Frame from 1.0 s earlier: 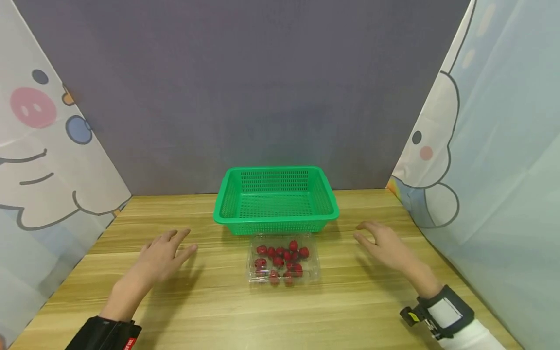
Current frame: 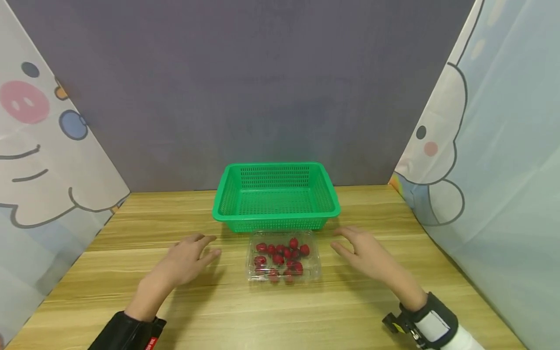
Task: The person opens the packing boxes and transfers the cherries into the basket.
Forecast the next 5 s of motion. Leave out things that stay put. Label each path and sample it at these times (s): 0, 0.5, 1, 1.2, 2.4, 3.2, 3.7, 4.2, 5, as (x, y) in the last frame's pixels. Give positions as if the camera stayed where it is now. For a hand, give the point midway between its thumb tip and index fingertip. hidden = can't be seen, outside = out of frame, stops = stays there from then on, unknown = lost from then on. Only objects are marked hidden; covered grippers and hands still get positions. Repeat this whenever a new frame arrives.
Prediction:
left hand: (213, 248) (228, 252) (240, 257) (242, 259) (247, 256) (256, 257) (259, 254) (259, 258) (258, 262)
right hand: (333, 243) (315, 246) (300, 250) (295, 253) (289, 262) stops

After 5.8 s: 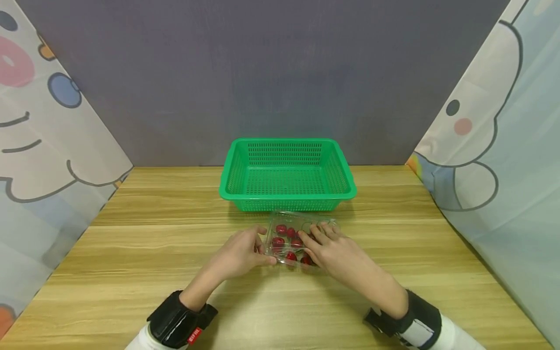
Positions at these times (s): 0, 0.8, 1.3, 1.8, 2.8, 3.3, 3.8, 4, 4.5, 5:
clear plastic clamshell box: (298, 239) (299, 240) (300, 242) (303, 245) (305, 252) (307, 253) (310, 254) (311, 255) (307, 257) (311, 254)
left hand: (269, 250) (270, 248) (270, 250) (270, 256) (268, 249) (267, 249) (265, 247) (264, 246) (257, 238) (254, 234)
right hand: (301, 245) (301, 247) (300, 247) (307, 245) (311, 248) (321, 241) (333, 233) (337, 230) (353, 225) (362, 227)

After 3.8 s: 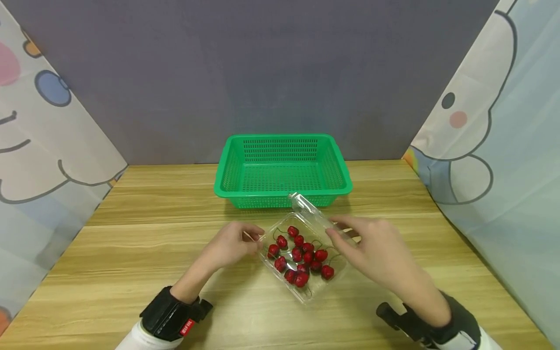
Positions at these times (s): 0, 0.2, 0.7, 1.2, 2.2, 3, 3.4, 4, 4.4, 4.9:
left hand: (261, 244) (260, 243) (253, 235) (249, 231) (245, 229) (246, 227) (250, 226) (261, 224) (273, 243) (274, 253)
right hand: (328, 230) (332, 227) (348, 222) (358, 223) (363, 244) (355, 254) (354, 255) (318, 236) (299, 247) (283, 260)

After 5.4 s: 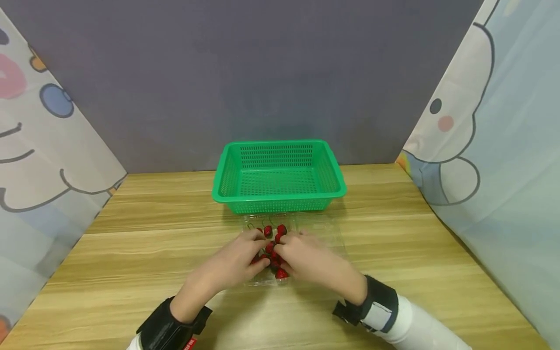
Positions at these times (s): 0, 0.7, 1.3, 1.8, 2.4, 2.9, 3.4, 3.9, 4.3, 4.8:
pair of red cherries: hidden hidden hidden hidden (281, 254) (283, 244) (289, 228) (294, 214) (298, 203) (304, 192)
left hand: (269, 259) (266, 261) (265, 262) (266, 262) (265, 263) (265, 264) (258, 269) stops
right hand: (281, 268) (276, 266) (278, 269) (276, 265) (273, 256) (274, 244) (281, 227) (286, 211) (289, 198) (297, 186)

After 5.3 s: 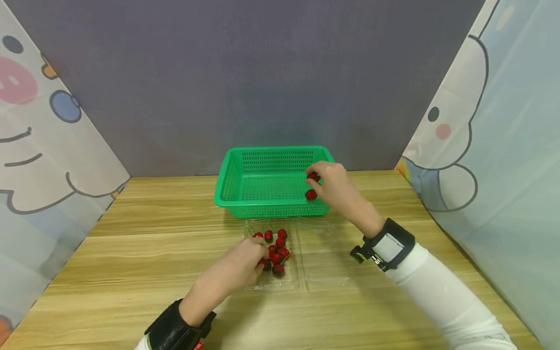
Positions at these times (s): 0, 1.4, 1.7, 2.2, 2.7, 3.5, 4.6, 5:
pair of red cherries: hidden (257, 256) (258, 254) (258, 252) (256, 250) (261, 237) (260, 215) (259, 207)
left hand: (260, 271) (259, 264) (259, 262) (259, 260) (256, 254) (264, 238) (261, 210) (258, 202)
right hand: (306, 179) (319, 178) (318, 180) (316, 186) (308, 196) (287, 230) (282, 260) (283, 266)

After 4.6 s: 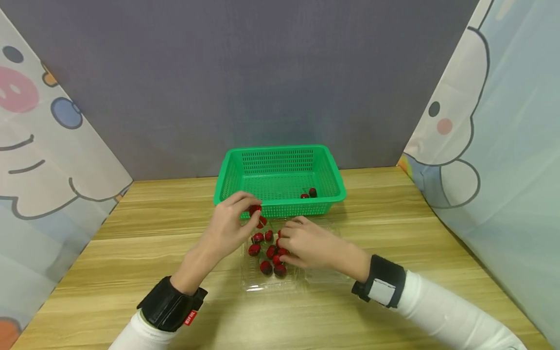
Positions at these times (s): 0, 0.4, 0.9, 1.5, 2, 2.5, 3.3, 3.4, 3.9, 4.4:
pair of red cherries: (258, 216) (256, 207) (253, 198) (248, 190) (246, 186) (242, 184) (239, 186) (239, 186) (250, 197) (250, 197)
pair of red cherries: hidden hidden hidden (265, 267) (265, 268) (266, 268) (268, 269) (268, 269) (269, 263) (273, 250)
left hand: (258, 211) (255, 202) (251, 193) (247, 183) (245, 179) (241, 176) (238, 178) (238, 179) (235, 183) (235, 186)
right hand: (281, 260) (283, 266) (283, 270) (277, 270) (270, 274) (270, 273) (271, 274) (271, 273) (272, 268) (276, 255)

